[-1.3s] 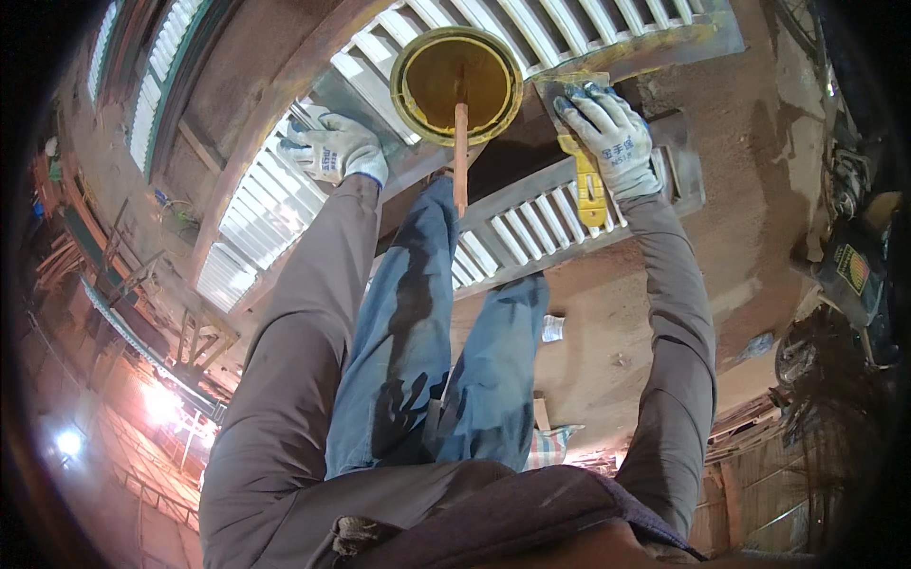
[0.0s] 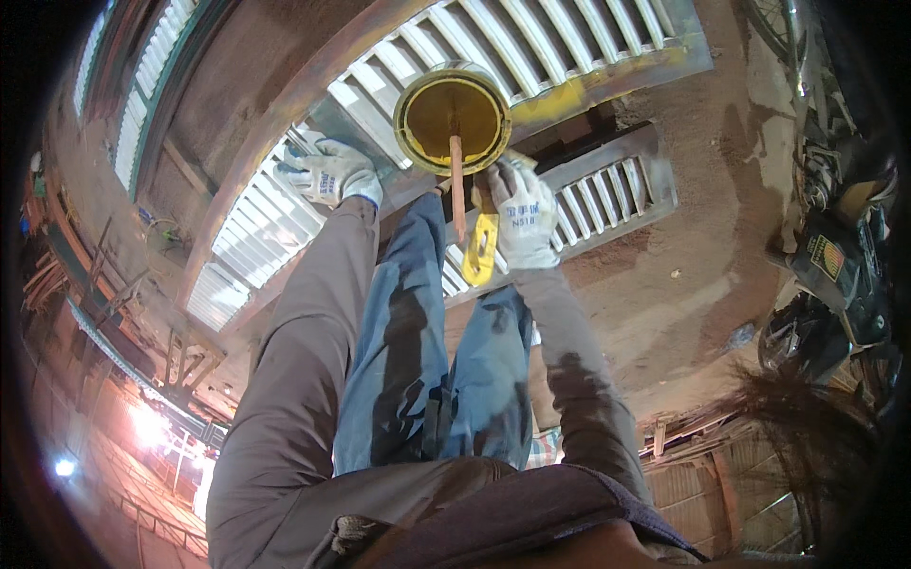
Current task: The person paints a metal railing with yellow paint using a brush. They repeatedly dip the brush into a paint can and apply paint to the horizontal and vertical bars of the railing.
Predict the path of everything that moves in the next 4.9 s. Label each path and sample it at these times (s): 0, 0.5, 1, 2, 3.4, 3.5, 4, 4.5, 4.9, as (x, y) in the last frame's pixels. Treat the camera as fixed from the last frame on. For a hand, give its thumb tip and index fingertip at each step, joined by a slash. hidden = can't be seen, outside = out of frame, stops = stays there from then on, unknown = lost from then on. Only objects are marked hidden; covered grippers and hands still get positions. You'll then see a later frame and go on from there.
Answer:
putty knife with yellow handle: (487, 218) (582, 155) (513, 181) (493, 213) (647, 150) (661, 128) (717, 85) (662, 129) (675, 99)
right hand: (510, 180)/(515, 161) (587, 135)/(586, 107) (528, 162)/(527, 138) (491, 189)/(488, 171) (629, 140)/(634, 130) (638, 123)/(642, 108) (714, 83)/(716, 63) (665, 112)/(662, 90) (681, 95)/(682, 70)

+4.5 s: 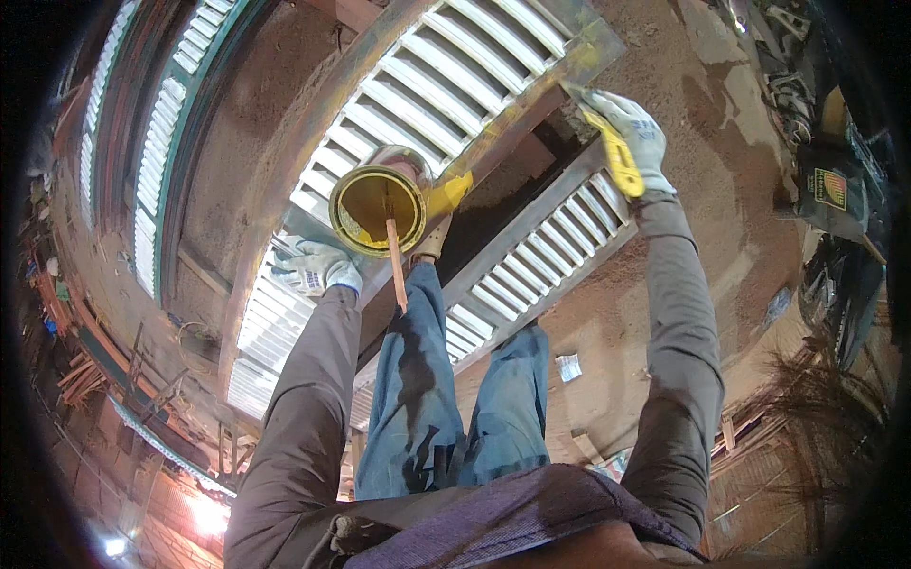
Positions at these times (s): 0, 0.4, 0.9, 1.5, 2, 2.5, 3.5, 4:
putty knife with yellow handle: (606, 135) (611, 99) (546, 152) (538, 207) (607, 95) (614, 134) (647, 107) (652, 119)
right hand: (604, 117)/(594, 95) (615, 92)/(607, 67) (556, 140)/(548, 118) (530, 191)/(526, 173) (616, 86)/(612, 61) (610, 118)/(607, 95) (639, 106)/(629, 84) (633, 119)/(634, 101)

